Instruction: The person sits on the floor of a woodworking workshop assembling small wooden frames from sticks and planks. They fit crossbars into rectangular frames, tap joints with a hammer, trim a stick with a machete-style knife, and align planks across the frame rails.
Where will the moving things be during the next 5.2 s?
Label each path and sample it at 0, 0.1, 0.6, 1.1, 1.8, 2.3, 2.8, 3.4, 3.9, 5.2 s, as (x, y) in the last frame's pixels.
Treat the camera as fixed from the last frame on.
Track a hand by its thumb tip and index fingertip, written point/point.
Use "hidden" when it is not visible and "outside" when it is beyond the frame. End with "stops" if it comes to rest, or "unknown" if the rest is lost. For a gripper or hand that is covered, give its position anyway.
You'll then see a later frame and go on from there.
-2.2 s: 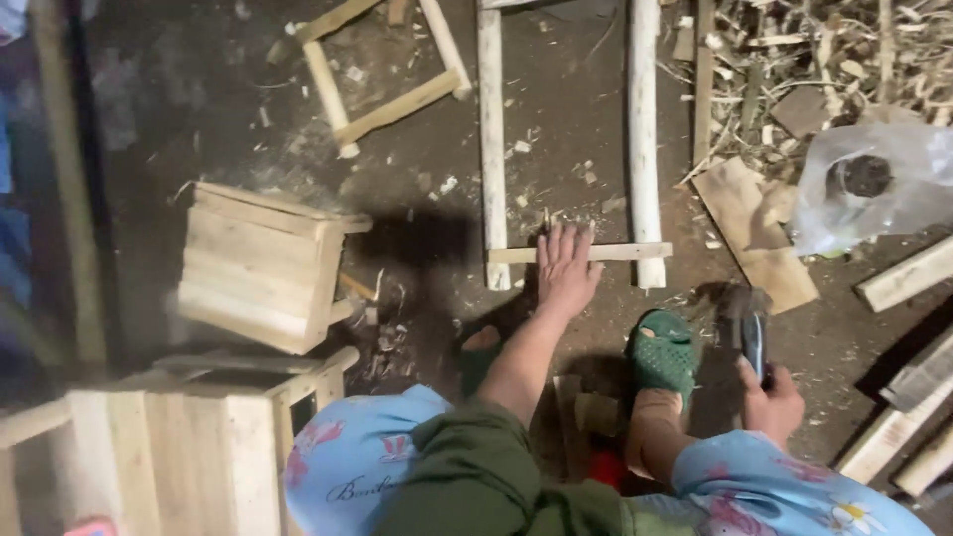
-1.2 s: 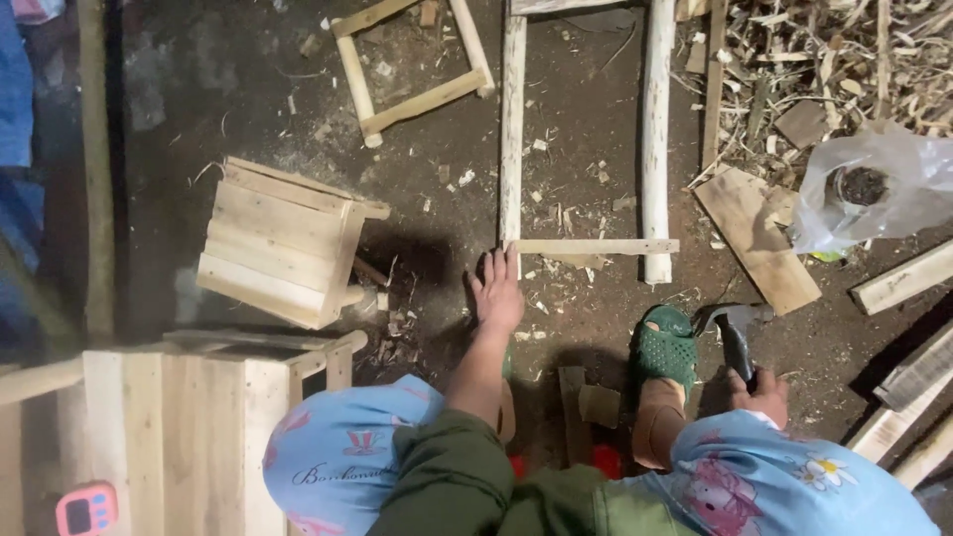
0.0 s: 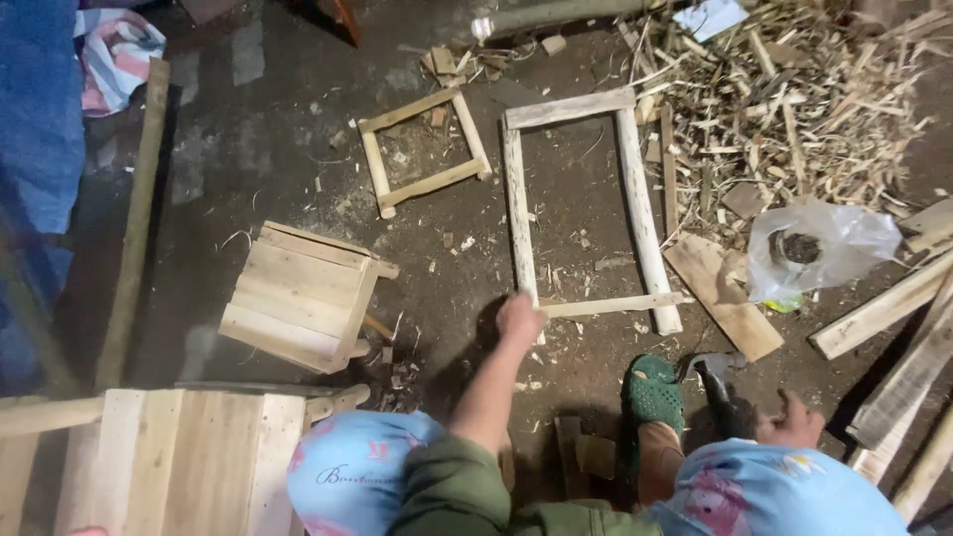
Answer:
small square wooden frame: (424, 149) (424, 149) (424, 149) (424, 149) (424, 149) (427, 136) (429, 153) (518, 235) (558, 264) (577, 258)
left hand: (539, 316)/(534, 303) (541, 284)/(545, 268) (441, 329)/(488, 278) (464, 369)/(474, 314) (464, 201)/(457, 176) (458, 186)/(451, 157) (466, 176)/(460, 169) (535, 295)/(530, 279) (590, 334)/(589, 317) (522, 269)/(507, 266)
right hand: (761, 410)/(786, 389) (783, 396)/(794, 361) (831, 227)/(856, 176) (624, 431)/(594, 373) unknown

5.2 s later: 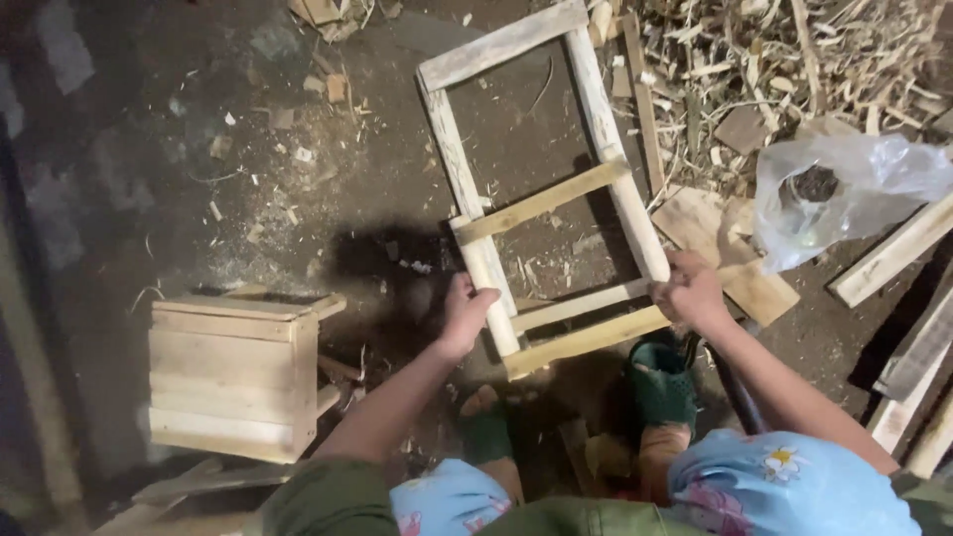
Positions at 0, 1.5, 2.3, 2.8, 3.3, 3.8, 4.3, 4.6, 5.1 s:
large rectangular wooden frame: (543, 176) (524, 163) (466, 220) (455, 249) (476, 257) (489, 256) (481, 255) (474, 255) (493, 258)
small square wooden frame: (563, 268) (563, 243) (485, 317) (487, 289) (459, 303) (443, 295) (446, 292) (436, 297) (436, 329)
left hand: (499, 289)/(481, 280) (508, 263)/(488, 260) (505, 227)/(471, 217) (461, 221)/(446, 217) (417, 238)/(414, 233) (406, 240)/(407, 237) (427, 252)/(421, 250) (431, 269)/(424, 262) (430, 301)/(422, 290)
right hand: (650, 289)/(658, 259) (607, 293)/(633, 194) (540, 329)/(558, 243) (513, 371)/(530, 272) (528, 353)/(540, 280) (528, 371)/(562, 284) (522, 385)/(545, 292) stops

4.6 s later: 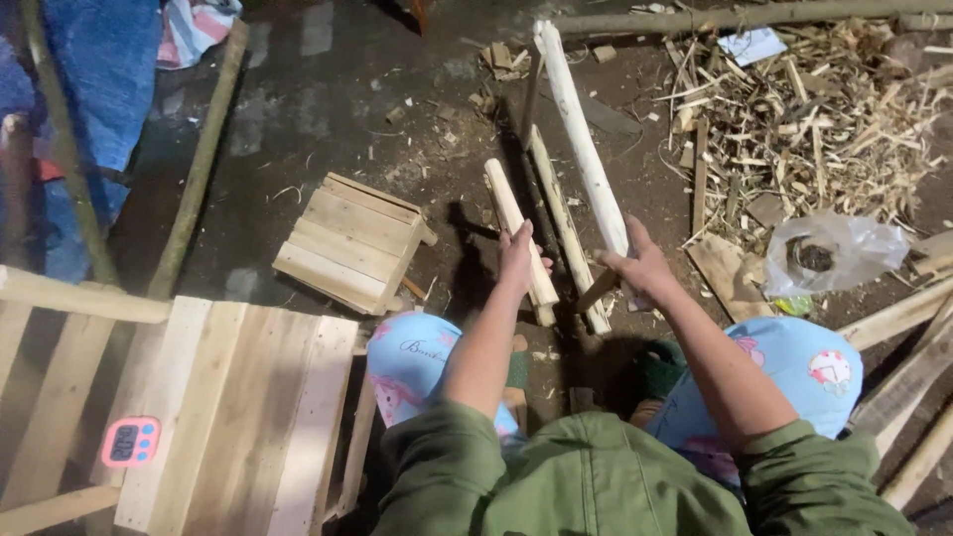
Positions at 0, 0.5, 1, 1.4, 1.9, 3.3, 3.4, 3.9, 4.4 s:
large rectangular wooden frame: (579, 182) (588, 193) (589, 203) (613, 190) (614, 195) (605, 189) (605, 190) (610, 189) (610, 199)
small square wooden frame: (521, 243) (518, 256) (507, 262) (508, 258) (508, 259) (523, 253) (522, 256) (517, 262) (521, 272)
left hand: (525, 222)/(513, 231) (521, 236)/(510, 241) (507, 241)/(495, 246) (506, 242)/(497, 248) (511, 245)/(498, 249) (523, 216)/(492, 181) (523, 216)/(491, 182) (518, 224)/(491, 190) (519, 228)/(491, 194)
right hand: (587, 256)/(617, 215) (584, 265)/(617, 223) (598, 269)/(627, 229) (620, 264)/(652, 225) (617, 282)/(652, 239) (602, 263)/(628, 214) (601, 261)/(627, 214) (615, 270)/(640, 226) (614, 282)/(631, 238)

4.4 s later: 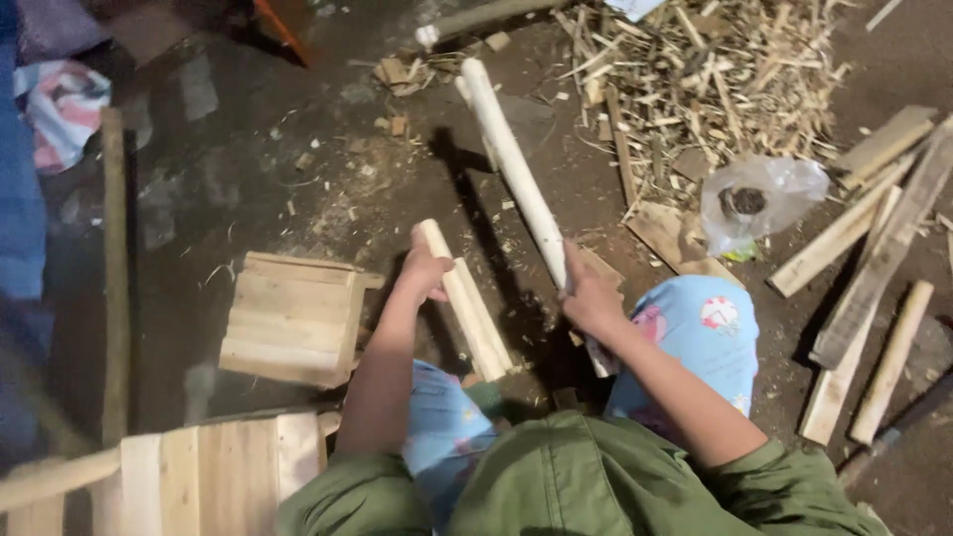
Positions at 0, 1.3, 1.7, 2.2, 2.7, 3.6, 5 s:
large rectangular wooden frame: (536, 208) (513, 241) (517, 244) (521, 245) (526, 256) (518, 239) (548, 227)
small square wooden frame: (468, 302) (473, 304) (480, 308) (482, 314) (483, 317) (492, 308) (458, 306)
short wide wooden plank: (677, 244) (677, 244) (677, 244) (686, 261) (684, 270) (490, 195) (491, 222)
left hand: (452, 260)/(415, 228) (476, 269)/(475, 213) (487, 273)/(481, 215) (488, 274)/(482, 216) (477, 280)/(487, 219) (481, 262)/(489, 237) (450, 260)/(422, 231)
right hand: (561, 293)/(567, 242) (509, 324)/(510, 269) (676, 243)/(687, 221) (717, 315)/(732, 301) (713, 309)/(745, 305) (557, 157)/(561, 155) (542, 173)/(540, 170)

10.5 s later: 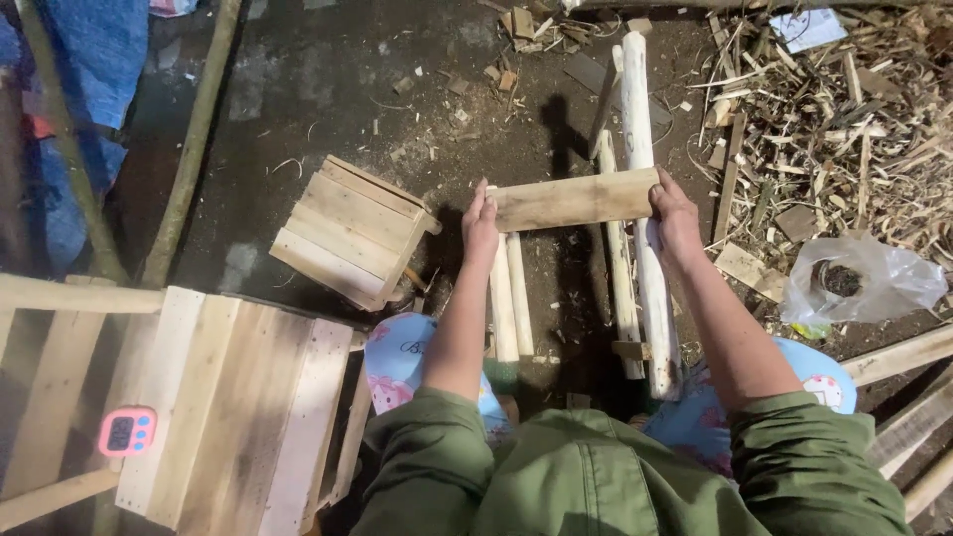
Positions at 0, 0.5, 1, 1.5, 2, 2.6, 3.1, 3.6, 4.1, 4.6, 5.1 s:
left hand: (489, 201)/(484, 180) (491, 203)/(481, 180) (491, 209)/(484, 190) (488, 206)/(483, 183) (487, 209)/(486, 180) (486, 206)/(486, 183) (487, 206)/(488, 183) (483, 203)/(476, 185) (483, 205)/(480, 188) (488, 201)/(475, 200) (485, 202)/(478, 204)

